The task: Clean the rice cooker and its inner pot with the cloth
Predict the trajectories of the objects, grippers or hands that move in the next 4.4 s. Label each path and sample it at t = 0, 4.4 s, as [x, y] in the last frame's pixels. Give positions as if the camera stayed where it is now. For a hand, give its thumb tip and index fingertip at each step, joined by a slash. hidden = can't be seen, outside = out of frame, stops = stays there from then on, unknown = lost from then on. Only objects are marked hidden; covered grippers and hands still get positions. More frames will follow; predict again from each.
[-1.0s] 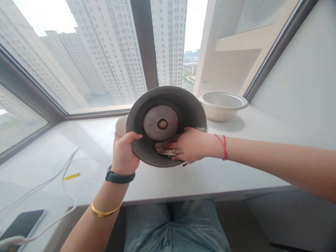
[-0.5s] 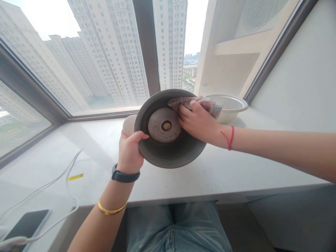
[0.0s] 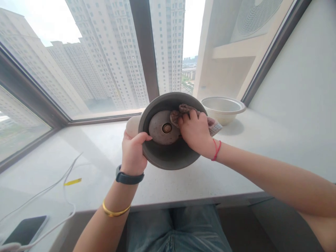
patterned brown cloth: [193, 116] [193, 127]
left hand: [151, 136]/[142, 123] [154, 124]/[148, 112]
right hand: [184, 121]/[181, 120] [186, 137]/[195, 122]

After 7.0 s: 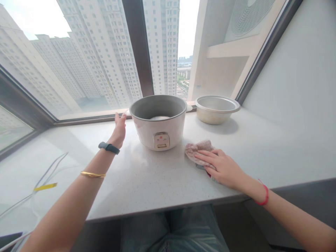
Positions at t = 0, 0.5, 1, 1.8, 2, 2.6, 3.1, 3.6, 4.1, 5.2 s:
white rice cooker body: [159, 124] [159, 124] [159, 124] [159, 124] [159, 124] [159, 124] [178, 116] [212, 106] [217, 106] [213, 107]
metal inner pot: [217, 110] [217, 110] [196, 107] [156, 100] [158, 104] [159, 106] [179, 96] [215, 89] stops
patterned brown cloth: [200, 153] [248, 148] [248, 148] [248, 148] [248, 148] [248, 148] [248, 148] [248, 148] [248, 148] [294, 148]
left hand: [126, 113]/[121, 111] [128, 125]/[121, 123] [131, 128]/[123, 123] [132, 133]/[126, 127] [132, 133]/[126, 128] [128, 121]/[120, 116] [146, 101]/[140, 102] [185, 91]/[181, 91] [190, 92]/[188, 92] [156, 147]/[159, 146]
right hand: [207, 164]/[195, 153] [242, 113]/[241, 112] unknown

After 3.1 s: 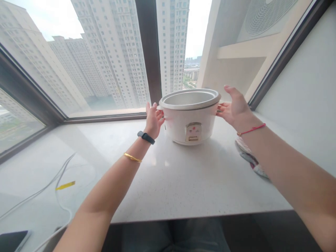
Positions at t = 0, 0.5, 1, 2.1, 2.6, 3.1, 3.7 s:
white rice cooker body: [190, 121] [225, 110] [229, 110] [226, 111] stops
metal inner pot: [190, 99] [228, 93] stops
patterned brown cloth: [249, 157] [249, 157] [249, 157] [327, 165] [271, 167] [258, 158] [245, 149]
left hand: [155, 103]/[148, 103] [195, 93]/[190, 93] [201, 94]/[198, 95] [163, 152]/[166, 151] [169, 158]/[170, 158] [169, 160]/[170, 160] [164, 152]/[164, 153]

